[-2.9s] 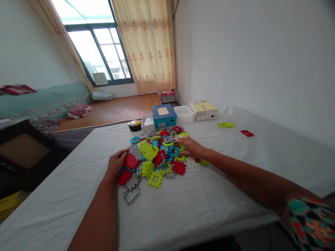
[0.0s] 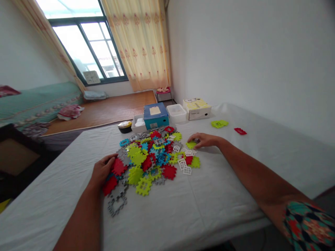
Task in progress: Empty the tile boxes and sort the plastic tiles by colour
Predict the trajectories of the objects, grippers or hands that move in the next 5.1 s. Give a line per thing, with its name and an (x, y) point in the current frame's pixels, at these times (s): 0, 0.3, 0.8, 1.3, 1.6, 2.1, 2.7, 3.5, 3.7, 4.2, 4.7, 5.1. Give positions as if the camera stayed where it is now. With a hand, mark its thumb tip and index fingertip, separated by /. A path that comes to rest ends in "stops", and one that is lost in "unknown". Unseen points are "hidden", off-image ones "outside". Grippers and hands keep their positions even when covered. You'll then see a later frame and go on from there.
lime green solid tile: (191, 145) (216, 124) (219, 125) (223, 124) stops
white lattice insert: (192, 149) (192, 149) (192, 149) (192, 149) (192, 149) (189, 152) (193, 149) (198, 142) (200, 142) (204, 142) hidden hidden
white lattice insert: (189, 153) (189, 153) (189, 153) (189, 153) (189, 153) (189, 153) (189, 153) (189, 153) (188, 149) (202, 138) hidden hidden
right hand: (193, 149)/(188, 143) (211, 126)/(215, 123) (219, 130)/(216, 129) (206, 129)/(203, 127) (188, 147)/(185, 144) (189, 155)/(184, 149) (194, 153)/(191, 149) (196, 150)/(191, 145) (188, 155)/(183, 150) (200, 135)/(202, 138) (198, 155)/(194, 150) (199, 157)/(197, 152)

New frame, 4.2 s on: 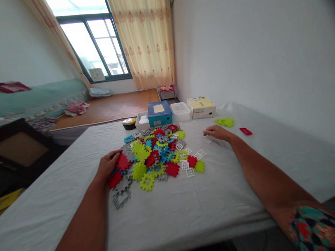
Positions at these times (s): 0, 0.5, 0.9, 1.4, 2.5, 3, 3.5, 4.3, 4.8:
white lattice insert: (198, 155) (198, 155) (198, 153) (197, 154) (206, 144) hidden hidden (208, 141) (208, 141)
white lattice insert: (188, 151) (188, 151) (188, 151) (188, 151) (188, 151) (188, 151) (189, 152) (200, 142) (202, 141)
right hand: (204, 133)/(206, 137) (202, 153)/(197, 149) (202, 156)/(201, 150) (200, 145)/(198, 143) (203, 142)/(205, 143) (188, 155)/(183, 151) (191, 157)/(188, 152) (201, 142)/(202, 143) (201, 135)/(202, 135)

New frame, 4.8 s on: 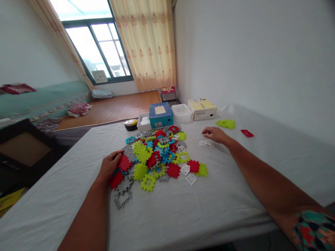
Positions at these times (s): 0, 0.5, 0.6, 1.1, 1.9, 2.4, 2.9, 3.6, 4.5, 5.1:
lime green open frame tile: (185, 157) (186, 157) (187, 157) (190, 149) (200, 135) (228, 123) (229, 125) (229, 125) hidden hidden
lime green window tile: (177, 159) (177, 159) (177, 159) (177, 159) (177, 159) (177, 159) (177, 159) (185, 145) (228, 125) (229, 124)
right hand: (202, 137)/(203, 137) (186, 155)/(182, 153) (187, 154)/(185, 153) (190, 146)/(191, 144) (200, 139)/(199, 134) (227, 126)/(230, 122) (198, 136)/(195, 134) (187, 150)/(184, 144) (227, 126)/(229, 123) (189, 144)/(187, 140)

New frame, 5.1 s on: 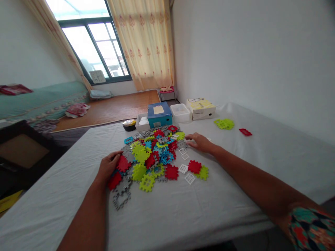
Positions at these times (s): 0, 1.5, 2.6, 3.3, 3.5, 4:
small grey square tile: (189, 142) (196, 129) stops
grey toothed frame tile: hidden hidden hidden (167, 137) (189, 120) (195, 128)
right hand: (188, 144)/(185, 140) (198, 133)/(196, 133) (176, 147)/(174, 146) (171, 135)/(169, 134) (193, 119)/(193, 120) (199, 125)/(200, 126)

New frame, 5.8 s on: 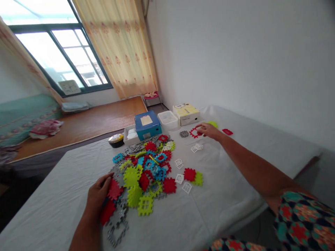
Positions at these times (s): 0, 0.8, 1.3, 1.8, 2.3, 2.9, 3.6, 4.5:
red open frame tile: (196, 132) (234, 133) (233, 136) (233, 136) (233, 136) (233, 136) (233, 136) hidden
red window tile: hidden hidden (167, 157) (166, 160) (181, 153) (180, 156) (185, 151) (232, 131)
right hand: (198, 131)/(196, 130) (230, 135)/(232, 131) (185, 150)/(181, 147) (172, 160)/(167, 159) (182, 153)/(179, 150) (181, 159)/(177, 156) (186, 157)/(183, 149) (227, 132)/(230, 130)

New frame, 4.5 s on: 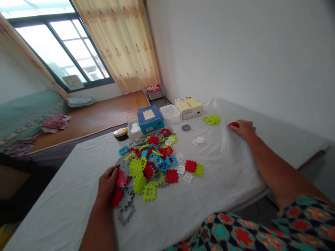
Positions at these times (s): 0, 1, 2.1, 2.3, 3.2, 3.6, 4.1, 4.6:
red solid tile: (191, 166) (231, 122) (235, 126) stops
red window tile: hidden (169, 153) (169, 153) (185, 152) (226, 130) stops
red toothed tile: hidden hidden hidden hidden hidden hidden (168, 146) (196, 135)
right hand: (229, 125)/(232, 124) (227, 125)/(229, 122) (175, 148)/(173, 149) (185, 147)/(181, 144) (225, 134)/(227, 131) (211, 134)/(212, 131) (170, 152)/(165, 153) (193, 138)/(195, 136)

